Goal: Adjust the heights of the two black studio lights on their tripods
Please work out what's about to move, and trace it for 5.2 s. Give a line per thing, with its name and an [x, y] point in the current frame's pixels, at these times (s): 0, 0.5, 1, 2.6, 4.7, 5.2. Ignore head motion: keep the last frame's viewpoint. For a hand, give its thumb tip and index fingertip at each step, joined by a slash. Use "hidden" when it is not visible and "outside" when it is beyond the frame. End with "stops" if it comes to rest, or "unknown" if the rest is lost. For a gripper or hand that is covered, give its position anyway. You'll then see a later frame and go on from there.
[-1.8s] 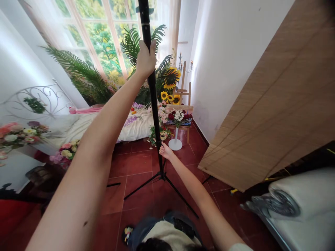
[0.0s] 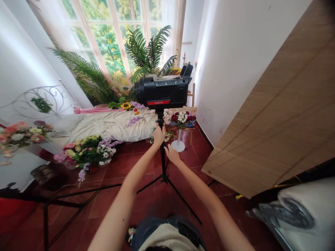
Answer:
black studio lamp with round reflector on tripod: [29, 198] [29, 198] [29, 198] [29, 198] [29, 198] outside
right hand: [165, 148]/[167, 148] [167, 145]/[166, 151] [166, 147]/[167, 152] [167, 146]/[164, 151] [84, 174]/[86, 176] unknown

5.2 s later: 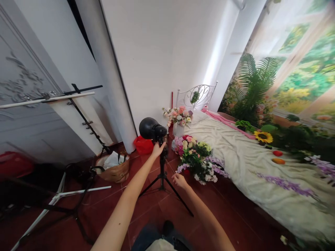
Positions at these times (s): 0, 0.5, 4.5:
black studio lamp with round reflector on tripod: [157, 132] [155, 130] [154, 66]
left hand: [164, 144]/[163, 143] [163, 142]/[164, 143] [162, 100]/[163, 99]

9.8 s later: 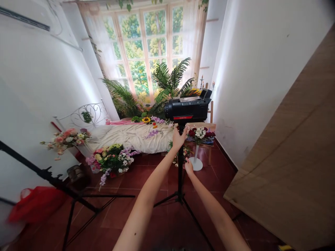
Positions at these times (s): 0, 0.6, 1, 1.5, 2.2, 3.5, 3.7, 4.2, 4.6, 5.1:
boxy black studio light with red label on tripod: [184, 114] [183, 113] [183, 113] [184, 112] [184, 113] [185, 48] stops
left hand: [186, 127]/[182, 126] [186, 127]/[184, 127] [187, 126]/[184, 126] [187, 126]/[185, 127] [187, 125]/[185, 126] [185, 151]/[184, 153] stops

